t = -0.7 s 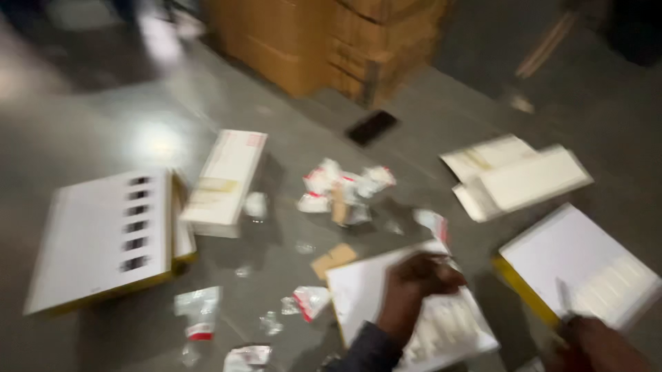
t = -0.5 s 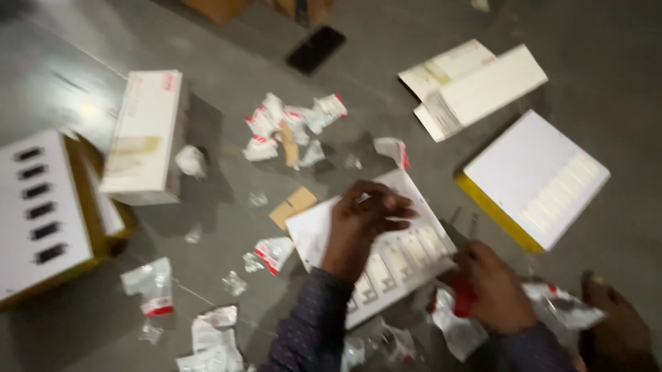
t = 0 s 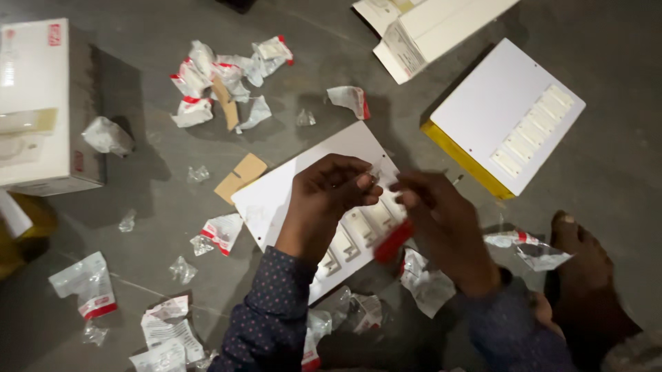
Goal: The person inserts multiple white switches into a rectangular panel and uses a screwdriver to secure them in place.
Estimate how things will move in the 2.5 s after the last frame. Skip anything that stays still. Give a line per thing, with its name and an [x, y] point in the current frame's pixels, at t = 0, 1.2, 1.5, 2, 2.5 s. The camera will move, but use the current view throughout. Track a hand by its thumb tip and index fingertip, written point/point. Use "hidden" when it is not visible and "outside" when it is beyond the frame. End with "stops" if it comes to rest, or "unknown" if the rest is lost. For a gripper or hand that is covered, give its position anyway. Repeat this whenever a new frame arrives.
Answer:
red-handled screwdriver: [410, 227] [423, 241] stops
small clear plastic screw packet: [378, 176] [335, 192] [333, 188] stops
left hand: [365, 177]/[367, 169] [334, 187]/[328, 184] [329, 188]/[327, 180] [321, 182]/[327, 177] [326, 177]/[327, 173]
right hand: [402, 203]/[398, 180] [576, 232]/[578, 216] [561, 236]/[552, 241] [569, 218]/[556, 237] [561, 225]/[554, 232]

